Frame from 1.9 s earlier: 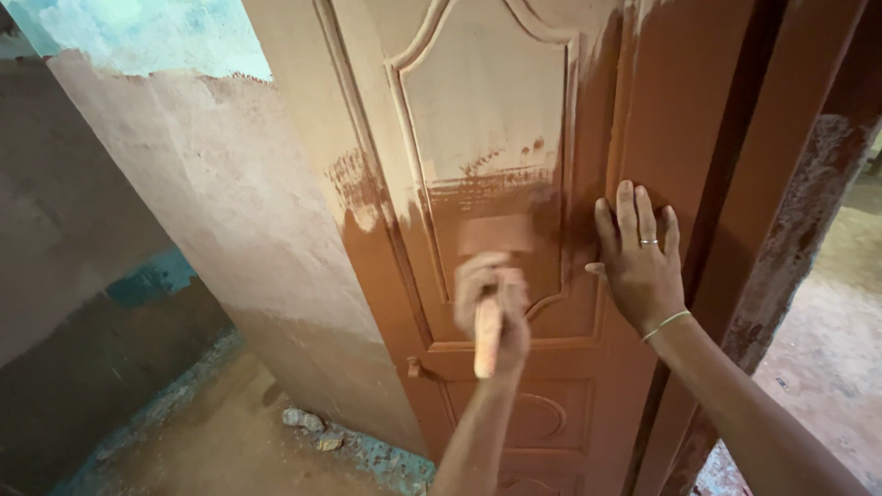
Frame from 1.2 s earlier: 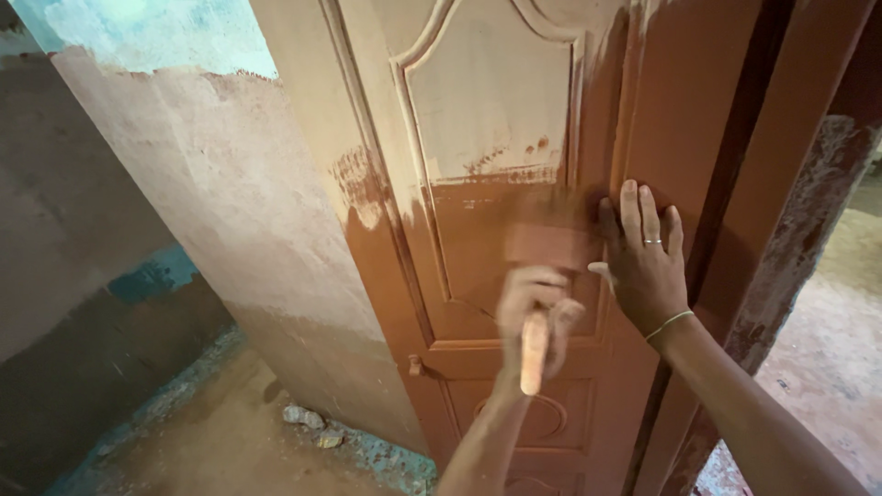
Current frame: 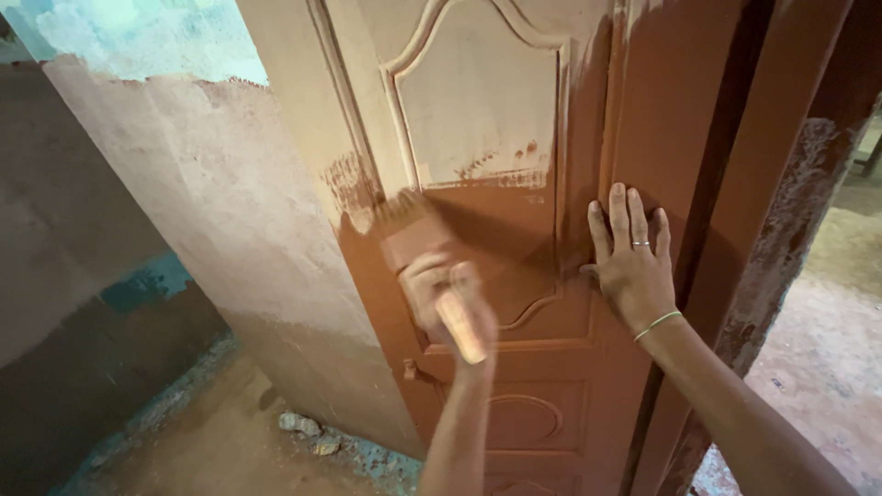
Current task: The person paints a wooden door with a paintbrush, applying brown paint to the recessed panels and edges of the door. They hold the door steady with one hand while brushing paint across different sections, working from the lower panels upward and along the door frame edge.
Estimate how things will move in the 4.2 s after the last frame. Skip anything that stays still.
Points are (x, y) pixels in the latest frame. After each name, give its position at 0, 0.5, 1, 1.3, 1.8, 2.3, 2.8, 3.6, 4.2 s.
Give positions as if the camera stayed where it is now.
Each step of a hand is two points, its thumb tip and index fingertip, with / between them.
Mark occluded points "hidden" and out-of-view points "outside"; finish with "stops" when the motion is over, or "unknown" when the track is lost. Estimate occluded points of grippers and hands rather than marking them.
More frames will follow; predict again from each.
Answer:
wide paintbrush with wooden handle: (433, 273) (506, 251) (517, 256) (517, 256) (456, 260) (405, 268) (580, 270) (554, 269) (520, 232)
left hand: (463, 260)/(454, 271) (538, 253)/(526, 258) (556, 266)/(539, 270) (549, 266)/(538, 270) (494, 257)/(483, 265) (433, 269)/(426, 276) (617, 291)/(595, 293) (588, 285)/(577, 283) (536, 257)/(528, 254)
right hand: (584, 270)/(596, 205) (587, 268)/(599, 208) (583, 266)/(601, 206) (584, 267)/(598, 205) (583, 269)/(598, 203) (583, 267)/(597, 203) (600, 257)/(599, 206) (591, 268)/(602, 205) (583, 269)/(597, 205)

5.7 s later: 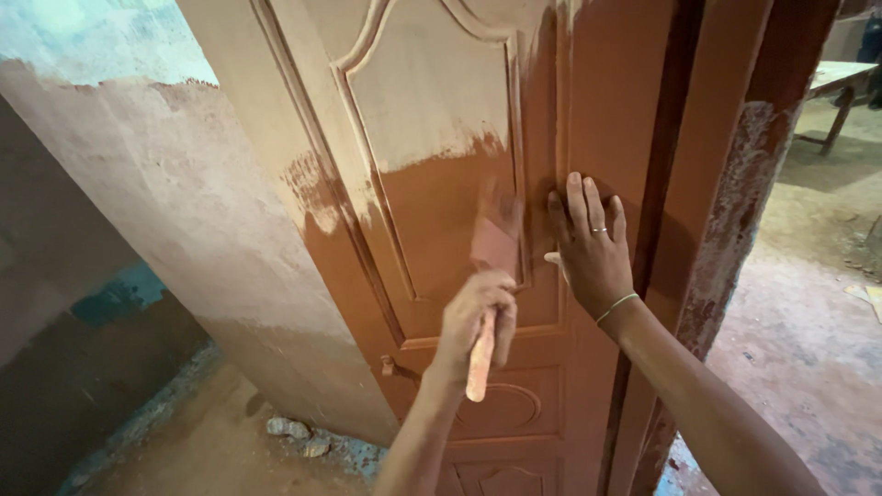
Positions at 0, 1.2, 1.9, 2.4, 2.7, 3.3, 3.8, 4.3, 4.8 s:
wide paintbrush with wooden handle: (491, 285) (527, 389) (557, 392) (642, 222) (609, 366) (620, 286) (528, 439) (492, 393) (537, 405)
left hand: (508, 304)/(508, 295) (540, 394)/(540, 391) (606, 478)/(561, 375) (535, 356)/(497, 310) (525, 372)/(483, 327) (477, 377)/(434, 334) (423, 389)/(383, 347) (410, 402)/(378, 347) (407, 408)/(381, 354)
right hand: (548, 257)/(555, 194) (555, 277)/(550, 221) (557, 416)/(548, 394) (621, 255)/(640, 234) (594, 377)/(608, 365) (604, 315)/(622, 302) (520, 424)/(517, 420) (485, 392)/(488, 384) (532, 402)/(542, 385)

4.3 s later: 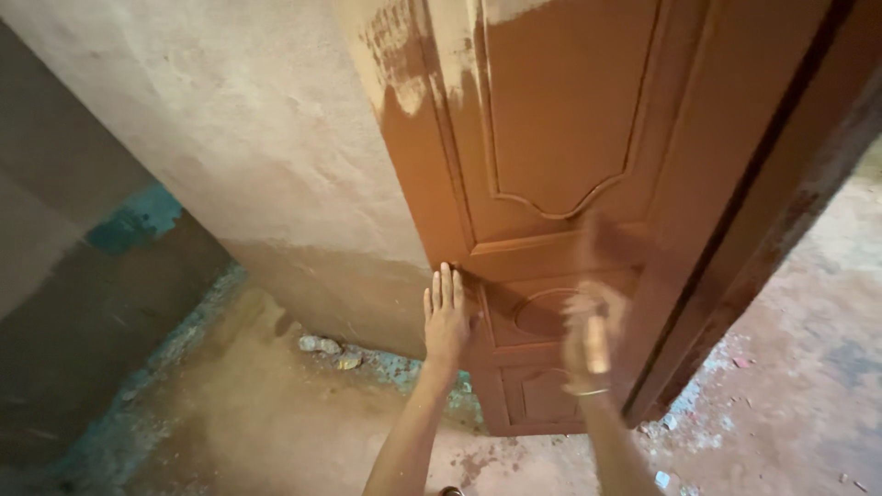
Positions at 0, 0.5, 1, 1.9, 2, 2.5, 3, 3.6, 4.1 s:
wide paintbrush with wooden handle: (591, 291) (646, 300) (530, 334) (558, 335) (547, 327) (513, 373) (527, 244) (514, 276) (498, 301)
left hand: (488, 305)/(455, 250) (484, 312)/(457, 258) (477, 307)/(456, 255) (468, 304)/(452, 251) (467, 302)/(451, 250) (473, 307)/(451, 258) (470, 309)/(450, 258) (470, 301)/(449, 252) (477, 296)/(448, 251)
right hand: (586, 289)/(583, 282) (645, 296)/(648, 281) (518, 335)/(527, 314) (546, 346)/(548, 322) (534, 345)/(534, 318) (498, 370)/(486, 355) (507, 273)/(517, 250) (500, 280)/(505, 268) (496, 314)/(502, 300)

